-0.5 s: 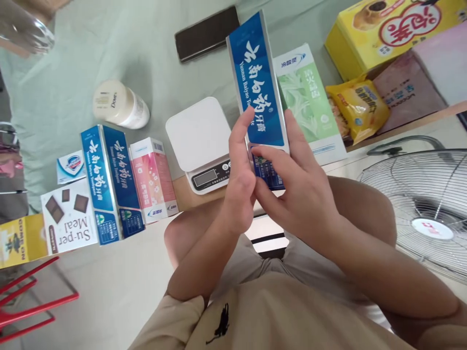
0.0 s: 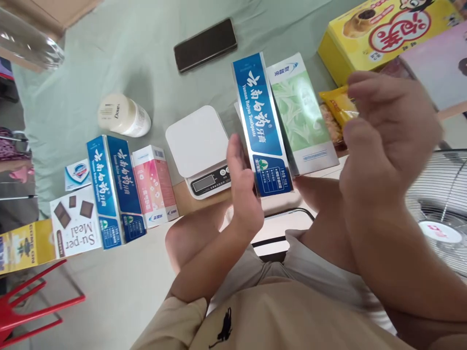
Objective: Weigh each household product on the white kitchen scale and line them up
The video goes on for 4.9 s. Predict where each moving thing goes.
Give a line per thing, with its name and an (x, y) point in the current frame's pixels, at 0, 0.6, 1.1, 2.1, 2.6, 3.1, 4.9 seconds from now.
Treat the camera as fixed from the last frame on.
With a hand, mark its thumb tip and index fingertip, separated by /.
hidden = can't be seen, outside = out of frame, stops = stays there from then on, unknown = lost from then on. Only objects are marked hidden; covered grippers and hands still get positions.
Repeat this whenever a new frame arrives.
blue Yunnan Baiyao toothpaste box: (262, 124) (260, 126) (258, 125) (254, 119) (258, 126) stops
blue Yunnan Baiyao toothpaste box: (115, 191) (115, 191) (115, 191) (115, 191) (112, 189) (109, 188) (286, 45)
green and white toothpaste box: (303, 115) (291, 107) (289, 109) (285, 110) (304, 147) stops
left hand: (244, 159)/(234, 135) (267, 154)/(251, 131) (266, 154)/(253, 128) (262, 144)/(256, 122) unknown
right hand: (351, 129)/(346, 93) (300, 141)/(298, 90) (303, 122)/(294, 97) (305, 116)/(292, 98) unknown

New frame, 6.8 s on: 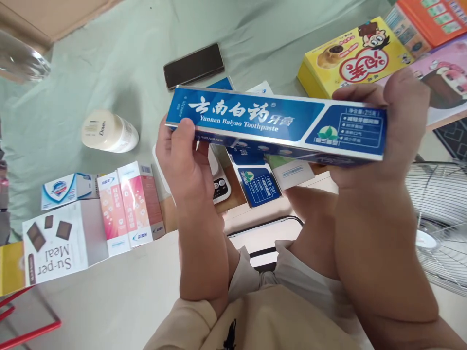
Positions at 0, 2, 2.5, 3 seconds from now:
blue Yunnan Baiyao toothpaste box: (276, 124) (249, 103) stops
left hand: (189, 115)/(187, 111) (184, 119)/(156, 107) (125, 133)/(99, 120) (5, 232)/(59, 219)
right hand: (388, 63)/(334, 101) (308, 95)/(323, 61) (346, 102)/(371, 60) (141, 284)/(89, 287)

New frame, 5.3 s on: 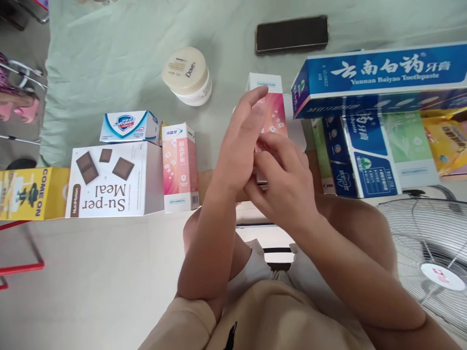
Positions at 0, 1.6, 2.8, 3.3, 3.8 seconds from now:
pink toothpaste box: (270, 117) (269, 122) hidden outside outside
left hand: (263, 99)/(275, 90) (246, 143)/(243, 165) unknown
right hand: (254, 170)/(246, 166) (295, 187)/(285, 185) (342, 212)/(366, 219) unknown

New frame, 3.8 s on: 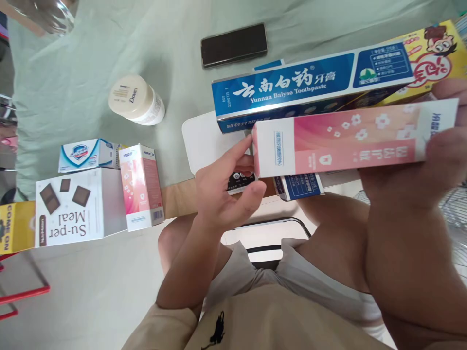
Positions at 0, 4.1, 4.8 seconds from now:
pink toothpaste box: (354, 138) (316, 125) (316, 125)
pink toothpaste box: (141, 187) (170, 161) (188, 160)
left hand: (262, 189)/(264, 136) (131, 172)/(155, 140) (183, 196)/(149, 211)
right hand: (442, 144)/(419, 99) (188, 214)/(179, 186) (219, 230)/(247, 252)

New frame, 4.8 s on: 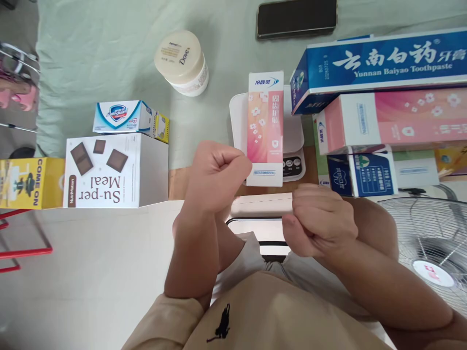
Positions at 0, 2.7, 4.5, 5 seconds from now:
pink toothpaste box: (266, 128) (418, 172) (415, 164) (404, 167)
left hand: (247, 170)/(211, 181) (355, 203)/(308, 125) (355, 199)/(343, 113) (375, 220)/(353, 112)
right hand: (281, 212)/(321, 239) outside outside unknown

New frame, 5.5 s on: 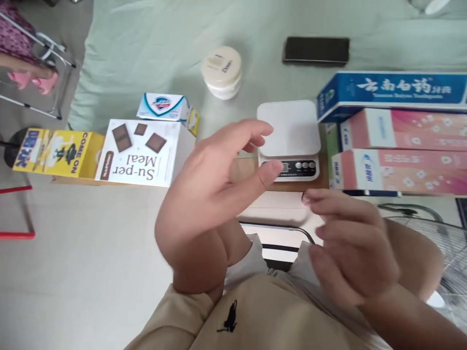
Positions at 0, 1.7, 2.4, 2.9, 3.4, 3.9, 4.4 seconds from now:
white Super Meal chocolate box: (142, 153) (196, 146) (281, 135) (277, 127) (283, 126) (272, 122) (264, 125)
left hand: (280, 162)/(274, 139) (106, 149)/(121, 133) (292, 60)/(283, 92) (214, 83)/(230, 86) (239, 91)/(260, 91) (232, 91)/(252, 85) (216, 87)/(239, 90)
right hand: (313, 246)/(315, 248) (206, 248)/(206, 201) (245, 236)/(255, 184) (279, 203)/(288, 185) (277, 185)/(299, 176) (283, 177)/(302, 150) (281, 180)/(306, 146)

